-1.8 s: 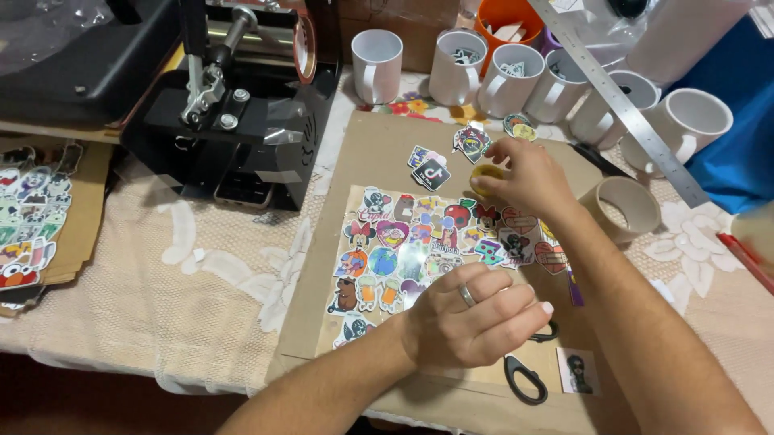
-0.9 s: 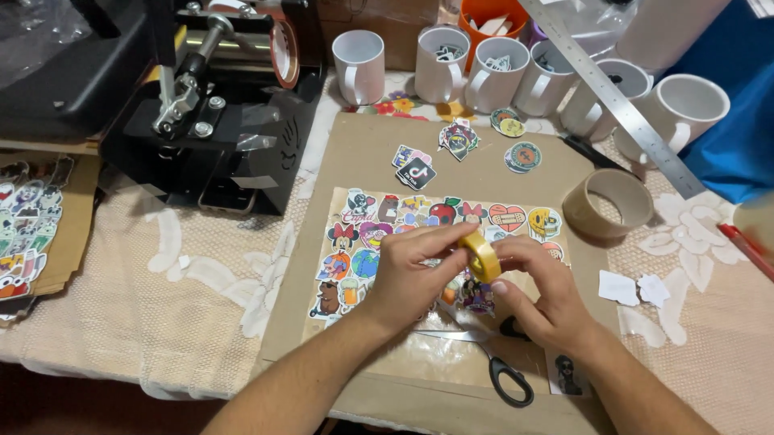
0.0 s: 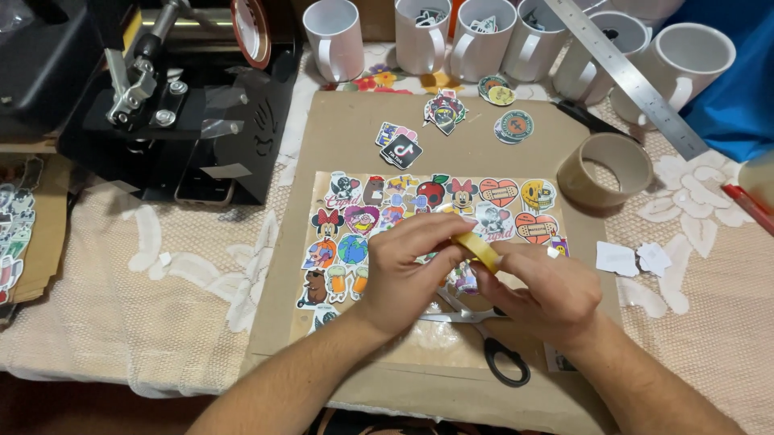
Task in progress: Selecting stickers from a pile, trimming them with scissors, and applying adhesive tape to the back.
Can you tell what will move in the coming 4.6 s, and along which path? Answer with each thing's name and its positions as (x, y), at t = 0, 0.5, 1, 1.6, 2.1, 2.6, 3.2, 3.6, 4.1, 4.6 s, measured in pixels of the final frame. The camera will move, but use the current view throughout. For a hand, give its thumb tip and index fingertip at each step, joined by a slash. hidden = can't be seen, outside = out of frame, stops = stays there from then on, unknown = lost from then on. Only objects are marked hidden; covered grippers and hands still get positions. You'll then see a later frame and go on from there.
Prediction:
left hand: (466, 244)/(469, 224) (465, 241)/(476, 229) (464, 245)/(468, 213) (475, 242)/(471, 221) (463, 244)/(463, 216) (474, 245)/(473, 224) (474, 245)/(466, 216) (467, 245)/(472, 215) (461, 250)/(477, 231) (468, 250)/(484, 236)
right hand: (481, 264)/(494, 264) (475, 261)/(483, 257) (473, 259)/(481, 257) (477, 255)/(485, 258) (475, 256)/(486, 259) (478, 258)/(491, 260) (475, 259)/(489, 263) (475, 261)/(487, 251) (478, 264)/(480, 258) (470, 269)/(479, 266)

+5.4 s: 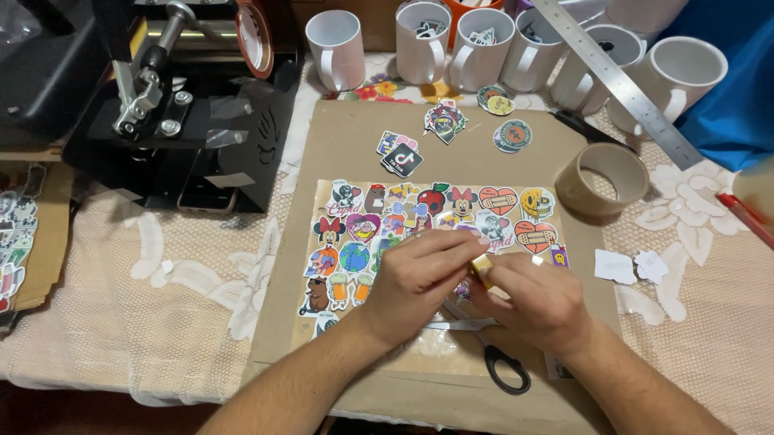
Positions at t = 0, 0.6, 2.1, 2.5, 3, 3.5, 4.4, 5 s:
small yellow tape roll: (480, 267) (481, 272) (497, 237) (500, 240) (493, 241) (499, 239) (498, 239) (492, 240)
left hand: (470, 260)/(490, 245) (473, 262)/(491, 249) (456, 252)/(459, 249) (469, 252)/(473, 237) (461, 241)/(464, 249) (459, 242)/(469, 234) (467, 248)/(475, 224) (466, 242)/(467, 236)
right hand: (477, 281)/(485, 278) (469, 284)/(482, 283) (477, 258)/(491, 255) (474, 266)/(491, 258) (471, 263)/(484, 258) (478, 262)/(488, 258) (476, 262)/(492, 253) (470, 263)/(485, 256)

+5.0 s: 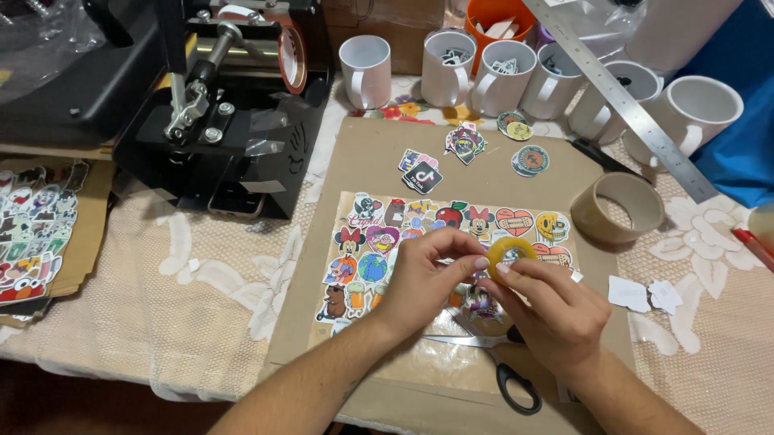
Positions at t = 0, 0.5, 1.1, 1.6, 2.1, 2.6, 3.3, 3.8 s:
left hand: (486, 260)/(487, 254) (478, 254)/(479, 263) (482, 255)/(493, 248) (486, 262)/(483, 260) (481, 251)/(493, 236) (490, 262)/(488, 251) (468, 245)/(476, 239) (480, 254)/(489, 251)
right hand: (489, 280)/(504, 274) (486, 281)/(501, 278) (504, 273)/(501, 271) (505, 277)/(497, 277) (505, 269)/(504, 264) (502, 275)/(501, 271) (503, 268)/(502, 264) (498, 272)/(495, 268)

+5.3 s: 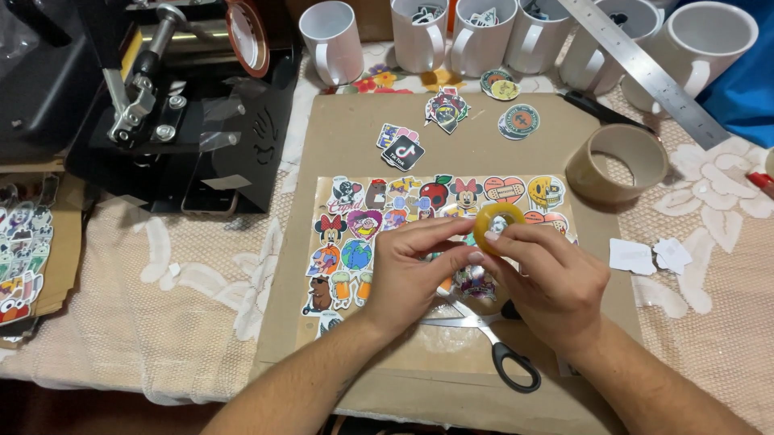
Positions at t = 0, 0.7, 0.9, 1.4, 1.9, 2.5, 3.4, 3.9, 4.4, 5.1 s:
small yellow tape roll: (498, 227) (466, 244) (468, 247) (453, 253) hidden hidden hidden hidden (406, 304) (421, 291)
black-handled scissors: (479, 323) (479, 323) (479, 323) (479, 323) (487, 321) (478, 324) (498, 337) (503, 330) (509, 325) (518, 315)
left hand: (484, 252)/(473, 220) (456, 224)/(461, 228) (447, 221)/(455, 225) (440, 220)/(451, 211) (430, 233)/(433, 231) (368, 237)/(378, 236) (381, 279)/(410, 261) (394, 281)/(419, 260) (407, 276)/(426, 257) (422, 287)/(435, 273)
right hand: (484, 244)/(485, 235) (463, 266)/(477, 223) (464, 265)/(476, 220) (452, 281)/(461, 230) (524, 367)/(497, 329) (517, 345)/(483, 313) (491, 395)/(495, 366) (492, 388)/(500, 361) (495, 374)/(500, 351) (526, 363)/(526, 329)

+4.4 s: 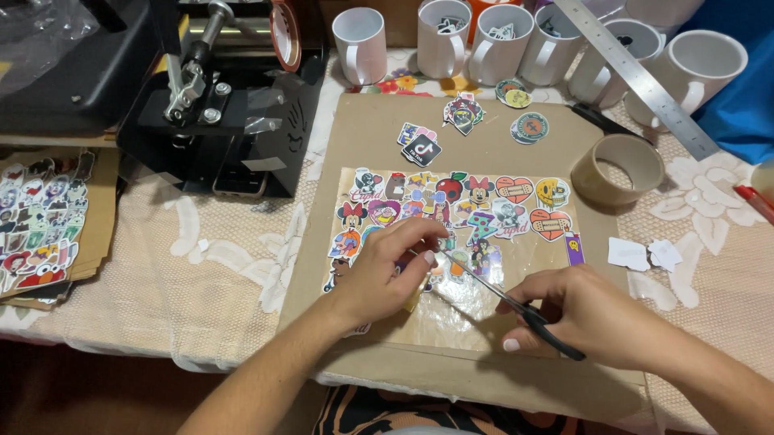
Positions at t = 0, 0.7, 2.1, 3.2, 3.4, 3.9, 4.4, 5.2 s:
small yellow tape roll: (424, 278) (439, 265) (458, 271) (459, 272) (461, 261) (457, 260) (455, 258) (462, 268)
black-handled scissors: (514, 304) (523, 296) (553, 296) (546, 294) (544, 288) (543, 286) (567, 244) (507, 256)
left hand: (426, 253)/(444, 237) (440, 262)/(452, 250) (462, 253)/(490, 222) (464, 246)/(490, 217) (454, 251)/(480, 196) (456, 250)/(473, 179) (456, 241)/(438, 149) (474, 243)/(440, 133)
right hand: (500, 347)/(504, 328) (528, 338)/(529, 309) (573, 333)/(564, 300) (554, 335)/(563, 313) (556, 324)/(558, 305) (550, 324)/(561, 302) (555, 276)/(576, 251) (464, 278)/(492, 280)

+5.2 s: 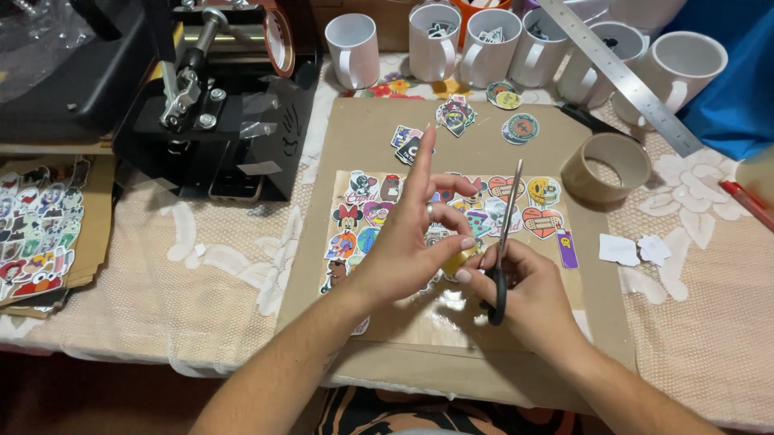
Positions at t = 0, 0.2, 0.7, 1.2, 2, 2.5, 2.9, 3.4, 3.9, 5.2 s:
black-handled scissors: (501, 251) (527, 274) (549, 301) (535, 288) (538, 284) (554, 270) (540, 281) (546, 255) (498, 159) (483, 149)
white-backed square sticker: (618, 250) (618, 250) (618, 250) (618, 250) (618, 250) (618, 250) (618, 250) (618, 250) (618, 250) (467, 214)
left hand: (467, 238)/(431, 131) (462, 241)/(443, 141) (470, 245)/(458, 144) (462, 243)/(449, 144) (454, 236)/(440, 141) (455, 232)/(439, 136) (460, 233)/(442, 131) (450, 213)/(420, 115) (391, 195)/(334, 101) (404, 216)/(351, 113)
right hand: (459, 274)/(486, 275) (490, 300)/(513, 296) (554, 346)/(567, 326) (542, 329)/(562, 313) (541, 318)/(553, 299) (547, 304)/(568, 281) (547, 321)/(565, 298) (550, 295)/(587, 282) (523, 192)/(514, 161) (501, 216)/(475, 192)

